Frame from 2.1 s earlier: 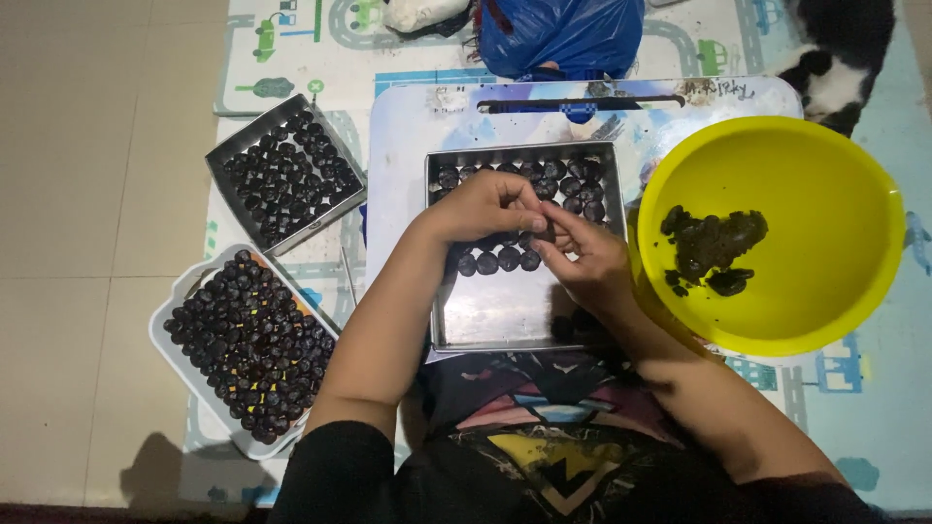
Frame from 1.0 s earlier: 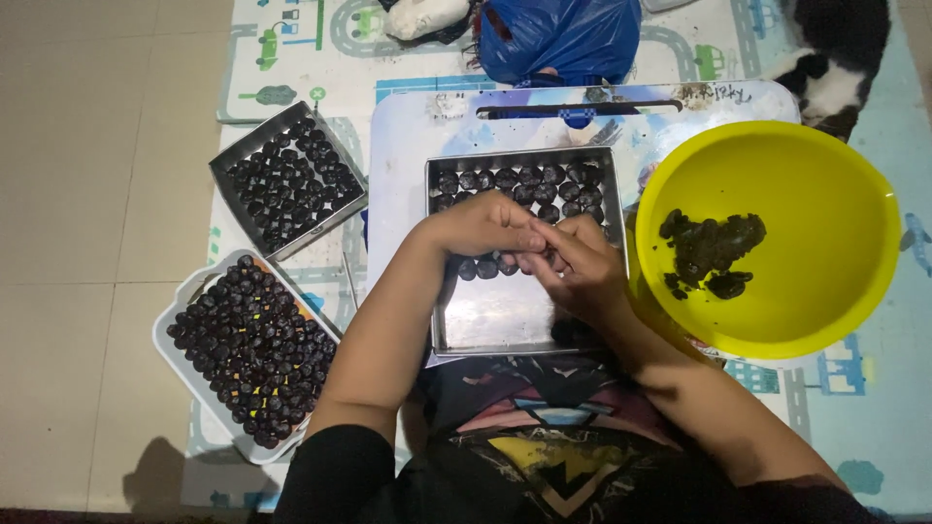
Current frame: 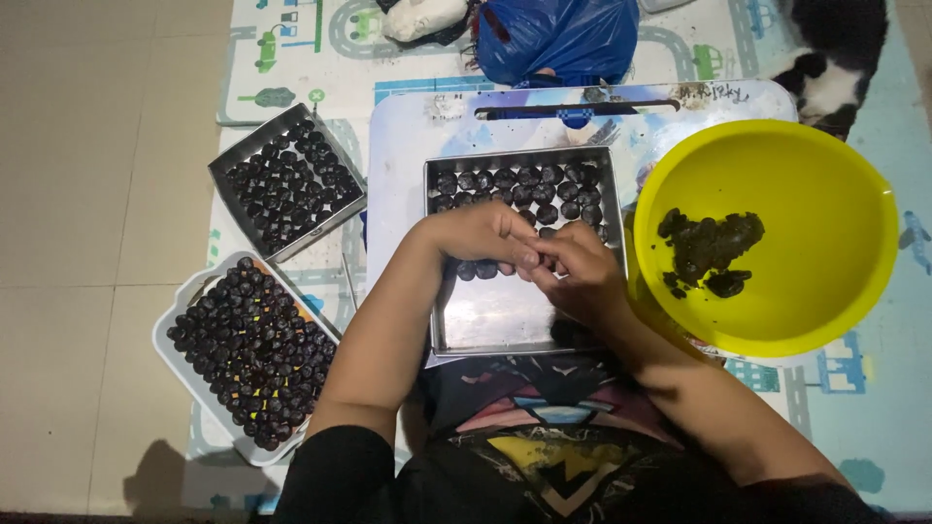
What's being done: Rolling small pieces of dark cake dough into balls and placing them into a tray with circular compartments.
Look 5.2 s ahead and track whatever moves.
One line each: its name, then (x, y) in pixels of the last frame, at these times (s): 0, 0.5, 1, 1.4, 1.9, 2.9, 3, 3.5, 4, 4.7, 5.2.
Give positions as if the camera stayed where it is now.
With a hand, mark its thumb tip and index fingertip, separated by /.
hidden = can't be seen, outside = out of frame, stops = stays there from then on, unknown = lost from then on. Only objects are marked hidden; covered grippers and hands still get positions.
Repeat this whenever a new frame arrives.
small dark dough ball: (545, 259) (544, 259) (546, 258) (546, 263) (543, 263) (547, 255) (547, 253) (552, 253) (553, 254) (587, 200) (584, 202)
left hand: (537, 266)/(544, 263) (533, 257)/(533, 259) (535, 262)/(545, 255) (531, 264)/(546, 258) (530, 266)/(530, 262) (537, 257)/(539, 259) (537, 257)/(537, 256) (544, 251)/(535, 257) (544, 251)/(543, 255) (586, 185)/(571, 203) (583, 186)/(574, 200)
right hand: (529, 257)/(530, 246) (517, 263)/(524, 235) (529, 253)/(532, 241) (524, 263)/(530, 246) (515, 265)/(521, 243) (530, 253)/(540, 241) (529, 253)/(536, 238) (532, 251)/(537, 241) (533, 246)/(539, 242) (562, 208)/(574, 150) (565, 202)/(569, 155)

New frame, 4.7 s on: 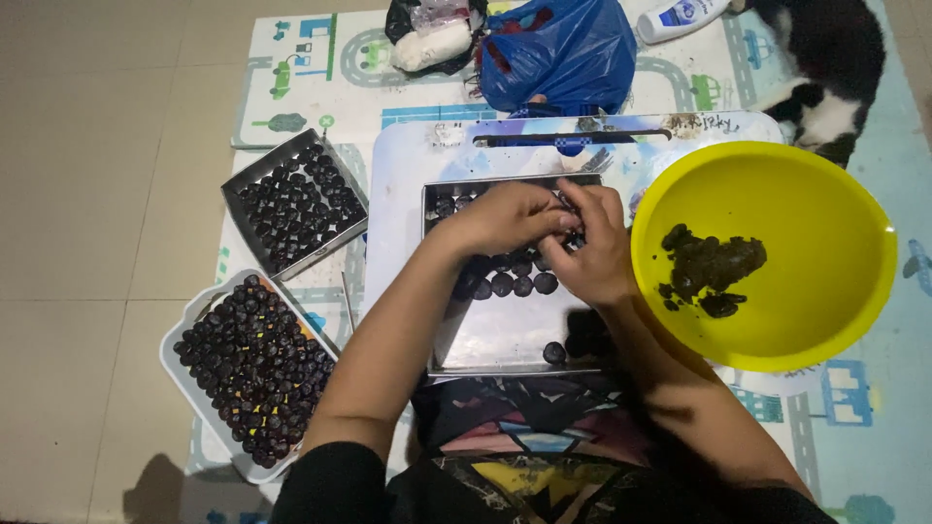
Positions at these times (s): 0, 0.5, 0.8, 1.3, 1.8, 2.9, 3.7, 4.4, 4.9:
small dark dough ball: (574, 230) (572, 232) (570, 231) (572, 237) (573, 234) (566, 212) stops
left hand: (572, 217)/(559, 232) (570, 216)/(563, 230) (567, 215)/(564, 229) (567, 234)/(564, 241) (567, 228)/(550, 244) (556, 201)/(555, 215) (562, 211)/(566, 193) (559, 205)/(556, 201) (560, 209)/(558, 200)
right hand: (552, 237)/(561, 183) (554, 231)/(556, 188) (557, 228)/(554, 188) (552, 237)/(554, 213) (549, 236)/(558, 210) (559, 215)/(562, 192) (573, 219)/(583, 185) (557, 228)/(572, 196) (563, 226)/(570, 200)

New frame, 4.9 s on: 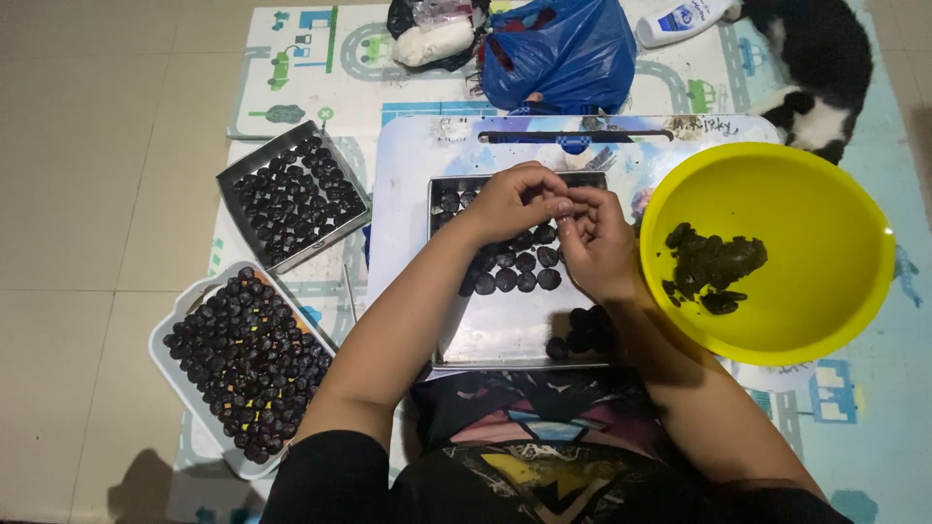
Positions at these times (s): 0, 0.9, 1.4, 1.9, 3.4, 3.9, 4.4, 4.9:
small dark dough ball: (574, 211) (575, 212) (570, 209) (567, 211) (557, 212) (559, 227) stops
left hand: (569, 203)/(566, 194) (568, 216)/(567, 202) (565, 200)/(565, 201) (562, 216)/(567, 196) (551, 203)/(554, 218) (557, 227)/(550, 242) (559, 220)/(558, 243) (567, 219)/(556, 234)
right hand: (569, 221)/(577, 195) (560, 224)/(566, 186) (562, 225)/(573, 185) (576, 216)/(573, 190) (553, 221)/(565, 214) (547, 230)/(552, 225) (552, 230)/(549, 210) (549, 231)/(555, 202)

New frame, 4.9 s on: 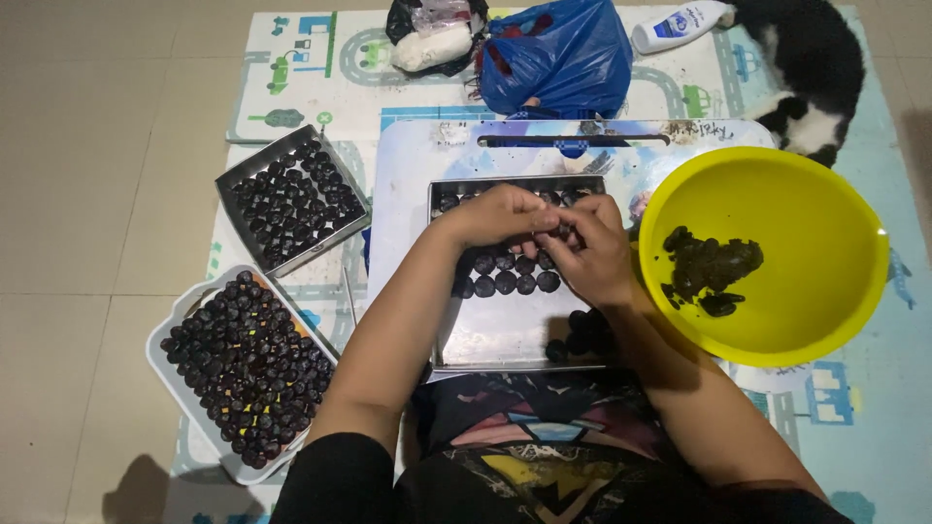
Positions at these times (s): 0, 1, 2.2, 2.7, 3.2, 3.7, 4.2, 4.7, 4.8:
left hand: (565, 221)/(555, 236) (556, 241)/(549, 239) (555, 246)/(550, 244) (554, 245)/(551, 248) (554, 238)/(544, 244) (550, 240)/(547, 239) (555, 252)/(551, 251) (552, 238)/(546, 241) (552, 240)/(553, 249)
right hand: (547, 233)/(553, 204) (543, 238)/(541, 219) (542, 239)/(541, 222) (544, 242)/(545, 228) (534, 247)/(537, 220) (542, 240)/(542, 223) (538, 246)/(547, 229) (536, 242)/(543, 225) (543, 239)/(555, 225)

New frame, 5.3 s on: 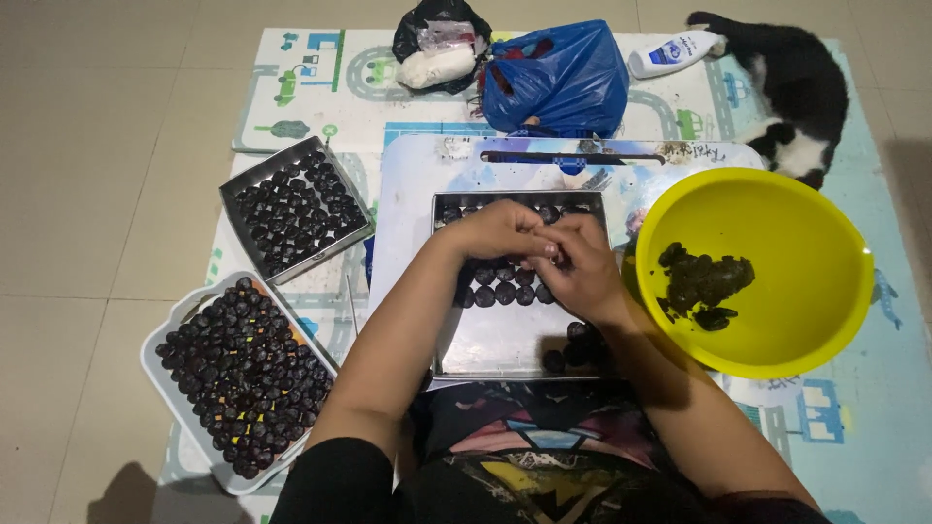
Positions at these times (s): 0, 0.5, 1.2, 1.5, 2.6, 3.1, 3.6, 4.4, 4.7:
small dark dough ball: (561, 256) (563, 253) (562, 249) (562, 253) (556, 247) (561, 241) (563, 231) (560, 221) (562, 220)
left hand: (551, 249)/(543, 254) (560, 254)/(556, 260) (556, 247)/(548, 255) (553, 250)/(547, 254) (554, 246)/(540, 251) (556, 247)/(543, 252) (556, 233)/(554, 224) (552, 226)/(552, 214) (552, 226)/(554, 209)
right hand: (538, 252)/(538, 230) (550, 248)/(557, 236) (539, 256)/(556, 223) (541, 251)/(545, 227) (542, 251)/(546, 217) (550, 245)/(549, 219) (557, 239)/(564, 213) (566, 235)/(574, 210) (570, 235)/(576, 222)

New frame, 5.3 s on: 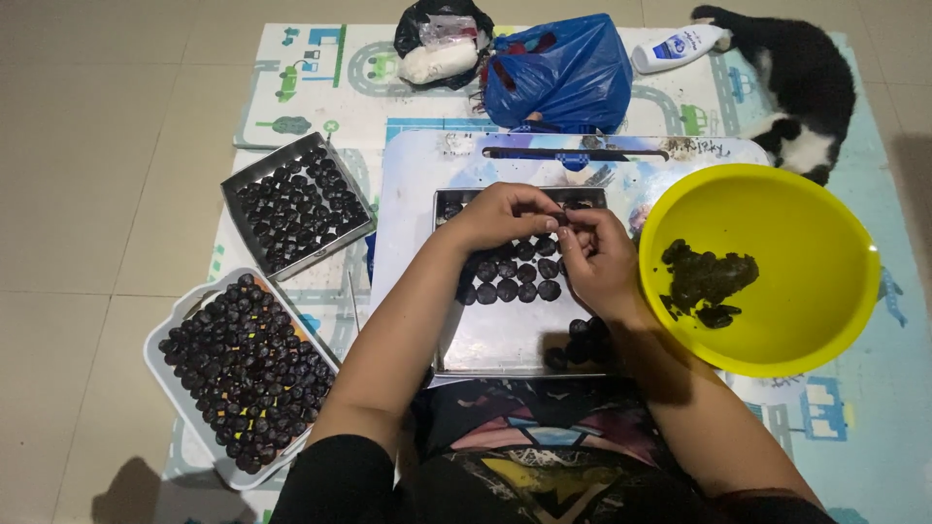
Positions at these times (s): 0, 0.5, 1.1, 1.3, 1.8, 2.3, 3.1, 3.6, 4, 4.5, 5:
small dark dough ball: (562, 220) (561, 222) (562, 229) (562, 229) (565, 241) (568, 246) (586, 283) stops
left hand: (558, 225)/(559, 213) (555, 223)/(556, 209) (555, 229)/(564, 200) (556, 231)/(565, 200) (559, 243)/(570, 203) (558, 223)/(563, 194) (549, 207)/(545, 204) (547, 212)/(543, 209) (545, 218)/(542, 217) stops
right hand: (567, 231)/(570, 217) (561, 232)/(563, 217) (554, 240)/(560, 214) (550, 241)/(560, 214) (549, 244)/(552, 220) (545, 248)/(562, 231) (569, 297)/(565, 264) (630, 331)/(624, 306) (704, 290)/(698, 262) (731, 275)/(726, 260) (724, 278)/(735, 279)

